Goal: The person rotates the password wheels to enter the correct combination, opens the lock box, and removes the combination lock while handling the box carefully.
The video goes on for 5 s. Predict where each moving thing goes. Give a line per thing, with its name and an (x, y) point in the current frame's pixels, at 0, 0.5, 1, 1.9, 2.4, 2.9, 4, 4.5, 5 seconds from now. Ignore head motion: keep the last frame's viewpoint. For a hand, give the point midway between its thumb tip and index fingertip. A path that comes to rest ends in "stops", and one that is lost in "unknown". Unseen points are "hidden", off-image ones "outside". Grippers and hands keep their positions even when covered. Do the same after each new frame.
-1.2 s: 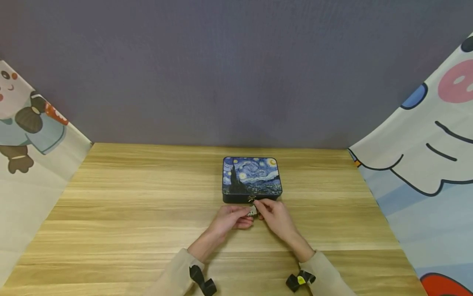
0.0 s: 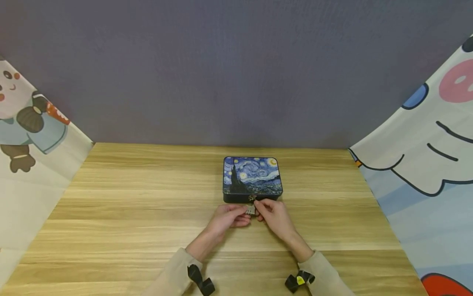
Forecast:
small metal combination padlock: (251, 210) (250, 209) (251, 209) (257, 209) (262, 210) (265, 212) (274, 212) (276, 213) (279, 213)
left hand: (250, 210) (248, 209) (249, 209) (255, 211) (260, 212) (264, 214) (270, 215) (274, 217) (276, 220)
right hand: (257, 208) (257, 208) (259, 209) (263, 209) (267, 210) (270, 211) (280, 212) (282, 212) (285, 212)

